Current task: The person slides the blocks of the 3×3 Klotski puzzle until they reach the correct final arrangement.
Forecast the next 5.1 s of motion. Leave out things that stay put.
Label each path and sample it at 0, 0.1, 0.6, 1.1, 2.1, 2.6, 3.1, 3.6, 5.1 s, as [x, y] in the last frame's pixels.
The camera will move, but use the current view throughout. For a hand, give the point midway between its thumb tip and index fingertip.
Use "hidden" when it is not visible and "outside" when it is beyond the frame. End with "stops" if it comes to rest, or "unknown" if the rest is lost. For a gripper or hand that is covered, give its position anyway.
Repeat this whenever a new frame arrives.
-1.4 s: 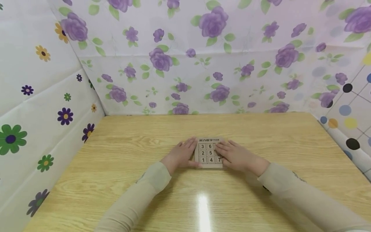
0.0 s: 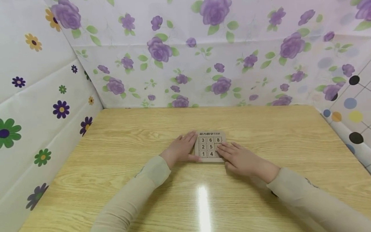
wooden number 2 tile: [203, 147] [203, 147] [203, 147] [203, 147] [203, 147] [203, 147] [203, 147] [203, 154] [203, 154]
wooden number 3 tile: [203, 140] [203, 140] [203, 140] [203, 140] [203, 140] [203, 140] [203, 140] [203, 140] [202, 148]
wooden number 4 tile: [212, 154] [212, 154] [211, 154] [219, 154] hidden hidden hidden hidden hidden
right hand: [218, 155] [218, 154] [210, 162] [217, 161] [203, 160] [213, 159] [205, 153] [206, 160] [205, 154]

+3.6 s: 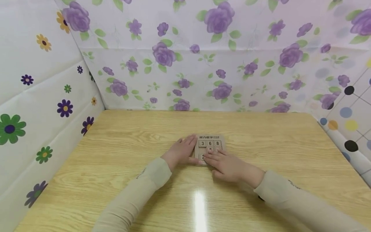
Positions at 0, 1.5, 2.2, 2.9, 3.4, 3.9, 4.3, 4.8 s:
right hand: [206, 162] [205, 157] [201, 150] [213, 148] [209, 148] [214, 153] [219, 164] [220, 165]

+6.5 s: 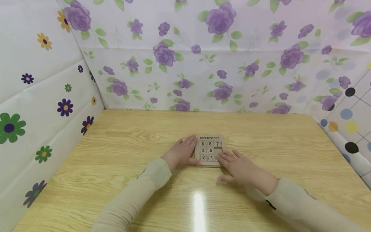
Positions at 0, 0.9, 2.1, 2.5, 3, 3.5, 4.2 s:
wooden number 2 tile: [203, 157] [203, 157] [204, 157] [209, 158] stops
right hand: [215, 165] [210, 162] [205, 167] [205, 168] [208, 163] [206, 157] [206, 158]

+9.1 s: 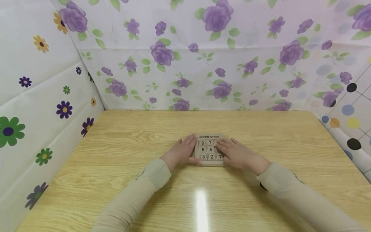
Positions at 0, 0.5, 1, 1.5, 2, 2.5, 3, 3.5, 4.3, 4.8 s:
right hand: [217, 149] [218, 153] [221, 162] [219, 156] [212, 163] [218, 163] [214, 162] [205, 163] [209, 157] [205, 157]

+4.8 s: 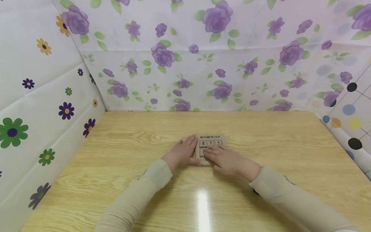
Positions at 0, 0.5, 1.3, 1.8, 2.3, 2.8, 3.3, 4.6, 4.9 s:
wooden number 4 tile: [218, 142] [218, 142] [218, 142] [218, 142] hidden hidden hidden [213, 143] [210, 142]
right hand: [206, 157] [207, 161] [204, 153] [205, 156] [210, 150] [208, 149] [204, 149] [209, 149] [206, 148]

